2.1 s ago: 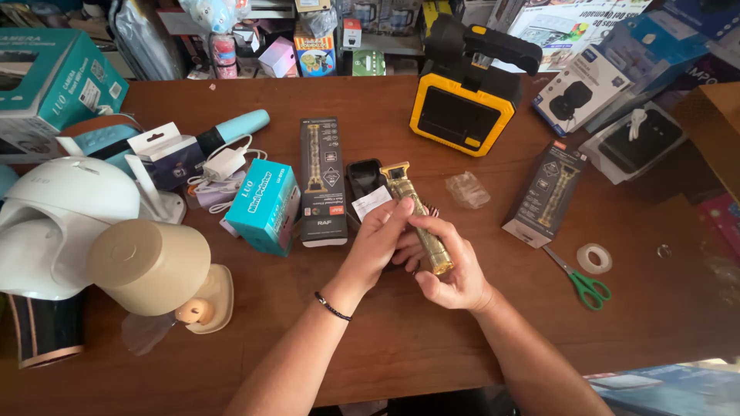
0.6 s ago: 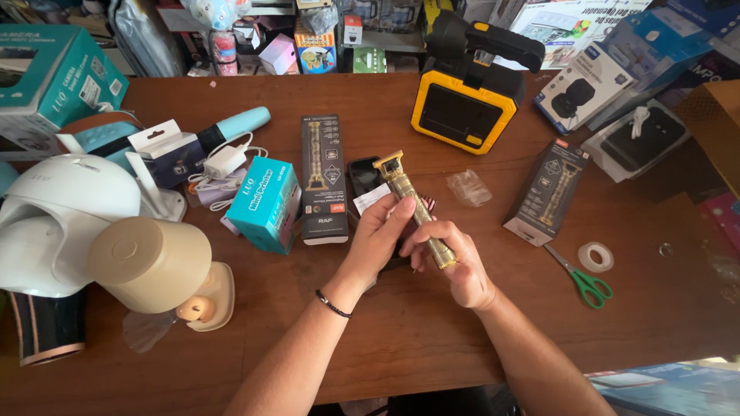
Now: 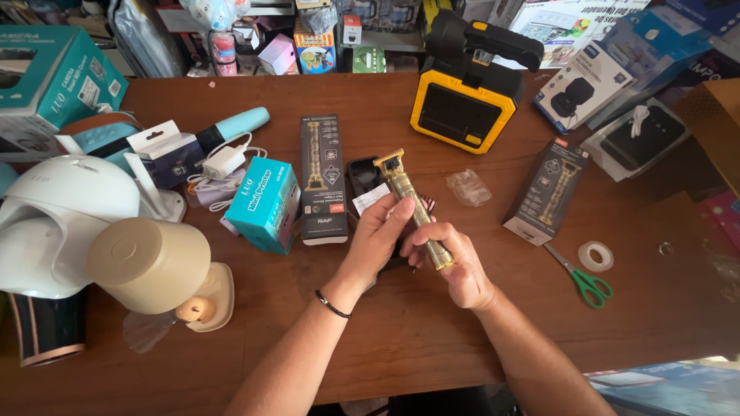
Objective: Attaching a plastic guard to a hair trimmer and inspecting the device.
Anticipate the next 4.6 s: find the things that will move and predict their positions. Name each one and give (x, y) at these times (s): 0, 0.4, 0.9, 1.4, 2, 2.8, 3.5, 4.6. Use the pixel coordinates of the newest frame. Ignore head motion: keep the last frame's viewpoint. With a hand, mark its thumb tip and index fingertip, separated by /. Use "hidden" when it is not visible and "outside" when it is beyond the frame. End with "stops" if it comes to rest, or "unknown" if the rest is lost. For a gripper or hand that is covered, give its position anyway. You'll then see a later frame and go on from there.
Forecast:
gold hair trimmer: (417, 209) (417, 209) (413, 207) (418, 204) (431, 211) (429, 212) (429, 221) (442, 230)
black plastic comb guard: (428, 205) (427, 204) hidden hidden (399, 186) (401, 189) (397, 190) (406, 200)
left hand: (412, 200)/(428, 204) (410, 201)/(427, 204) (407, 200)/(423, 201) (423, 206)/(414, 195) (398, 199)/(396, 198) (413, 203)/(396, 174) (414, 207)/(397, 172) (418, 215)/(393, 186)
right hand: (441, 269)/(413, 244) (441, 270)/(412, 245) (436, 275)/(409, 238) (425, 232)/(424, 198) (441, 218)/(424, 208) (439, 217)/(422, 211) (438, 220)/(420, 214) (446, 226)/(431, 219)

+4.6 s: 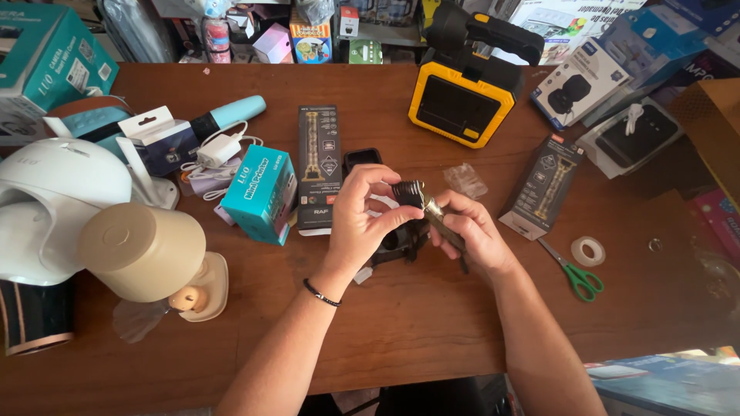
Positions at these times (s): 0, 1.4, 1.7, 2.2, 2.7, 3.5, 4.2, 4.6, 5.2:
gold hair trimmer: (442, 224) (440, 206) (439, 207) (439, 205) (438, 207) (439, 204) (437, 203) stops
left hand: (419, 208)/(394, 179) (411, 205)/(403, 163) (409, 202)/(402, 164) (408, 202)/(399, 163) (409, 203)/(404, 171) (406, 201)/(406, 169) stops
right hand: (446, 220)/(431, 213) (444, 216)/(440, 200) (443, 217)/(441, 200) (442, 217)/(440, 202) (442, 216)/(440, 200) (442, 215)/(443, 197) (440, 214)/(441, 196) (440, 212)/(441, 194) (435, 216)/(435, 198)

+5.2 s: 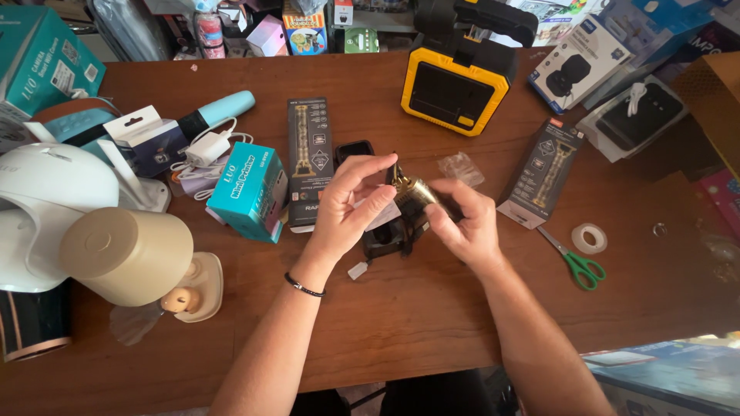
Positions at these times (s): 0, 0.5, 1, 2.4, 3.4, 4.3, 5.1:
gold hair trimmer: (425, 196) (422, 210) (422, 214) (421, 222) (420, 223) (414, 194) (415, 193)
black plastic comb guard: (392, 172) (397, 162) (395, 160) (396, 165) (395, 164) (384, 160) (388, 156)
left hand: (392, 191)/(391, 158) (385, 187)/(392, 151) (390, 189)/(392, 157) (401, 190)/(397, 165) (400, 190)/(398, 166) (379, 178)/(380, 158) (378, 179)/(376, 153)
right hand: (428, 209)/(428, 190) (430, 198)/(413, 202) (430, 199)/(408, 212) (426, 202)/(403, 220) (427, 203)/(399, 220) (415, 203)/(414, 194) (415, 204)/(420, 194)

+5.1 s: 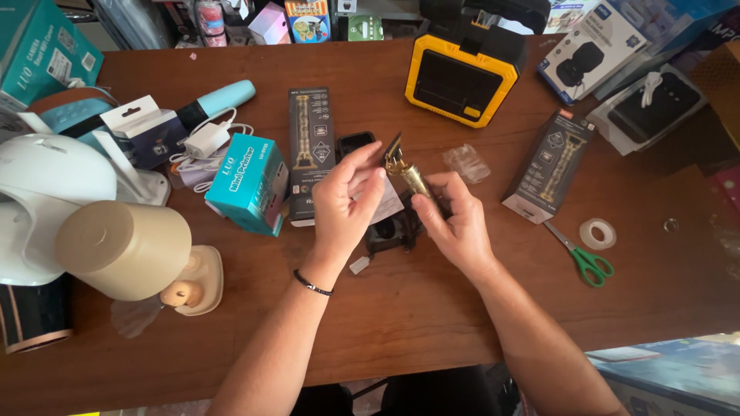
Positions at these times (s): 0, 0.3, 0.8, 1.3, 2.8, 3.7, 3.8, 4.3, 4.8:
gold hair trimmer: (419, 186) (417, 187) (417, 186) (419, 188) (420, 208) (431, 216) (431, 218) (434, 223) (434, 225)
black plastic comb guard: (391, 148) (387, 152) (386, 151) (387, 151) (396, 151) (396, 166) (396, 169) (395, 175) (399, 178)
left hand: (381, 172)/(378, 145) (385, 172)/(381, 142) (383, 171)/(382, 147) (382, 169)/(382, 147) (384, 177)/(392, 156) (392, 181)/(394, 158) (396, 183)/(396, 160) (396, 184)/(399, 161) (402, 187)/(403, 167)
right hand: (418, 197)/(423, 187) (415, 200)/(421, 186) (414, 201)/(421, 187) (415, 201)/(424, 184) (430, 190)/(414, 199) (434, 192)/(412, 219) (436, 191)/(415, 224) (431, 194)/(415, 228) (436, 192)/(418, 229)

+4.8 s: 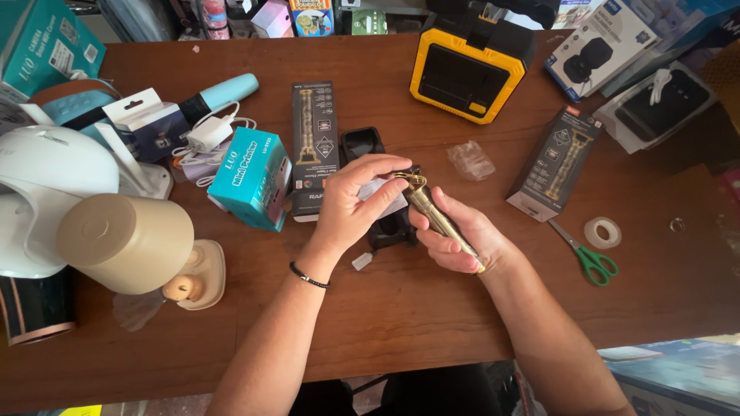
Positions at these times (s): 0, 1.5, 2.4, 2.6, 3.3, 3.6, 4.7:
gold hair trimmer: (439, 221) (445, 218) (432, 221) (429, 218) (429, 204) stops
black plastic comb guard: (406, 172) (411, 169) (413, 167) (411, 168) (398, 179) (397, 182) (393, 200)
left hand: (408, 181)/(410, 162) (399, 172)/(409, 158) (397, 179)/(413, 163) (398, 181)/(410, 166) (403, 187)/(401, 154) (403, 195)/(401, 160) (399, 214)/(403, 189)
right hand: (441, 187)/(424, 225) (444, 185)/(433, 225) (431, 191)/(411, 220) (425, 196)/(409, 218) (418, 209)/(420, 217) (421, 206)/(422, 201) (415, 212)/(433, 191)

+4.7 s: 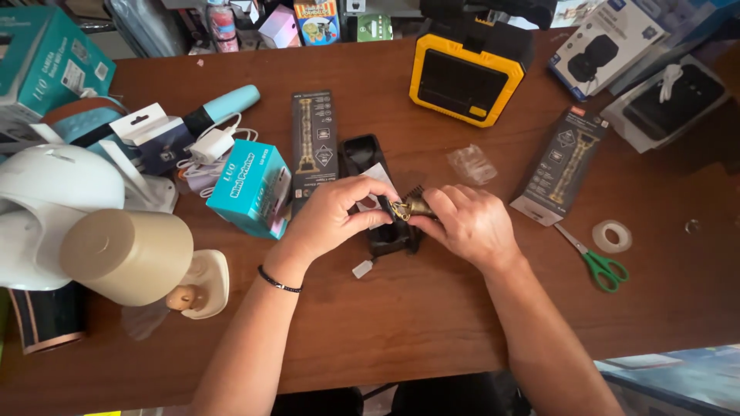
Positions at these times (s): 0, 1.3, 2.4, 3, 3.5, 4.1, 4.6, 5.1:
gold hair trimmer: (425, 208) (420, 212) (417, 210) (430, 201) (409, 199) (411, 191) stops
black plastic comb guard: (387, 209) (383, 214) (382, 207) (394, 190) (382, 168) (356, 156) stops
left hand: (394, 223)/(398, 197) (396, 229)/(400, 206) (395, 221)/(394, 199) (396, 211)/(387, 169) (380, 183)/(379, 162) (357, 163)/(356, 148) (356, 164)/(354, 146) (367, 169)/(343, 134)
right hand: (412, 220)/(430, 199) (408, 225)/(424, 202) (405, 224)/(420, 203) (412, 209)/(432, 187) (400, 214)/(409, 190) (482, 223)/(414, 182) (470, 223)/(424, 187) (462, 236)/(425, 206)

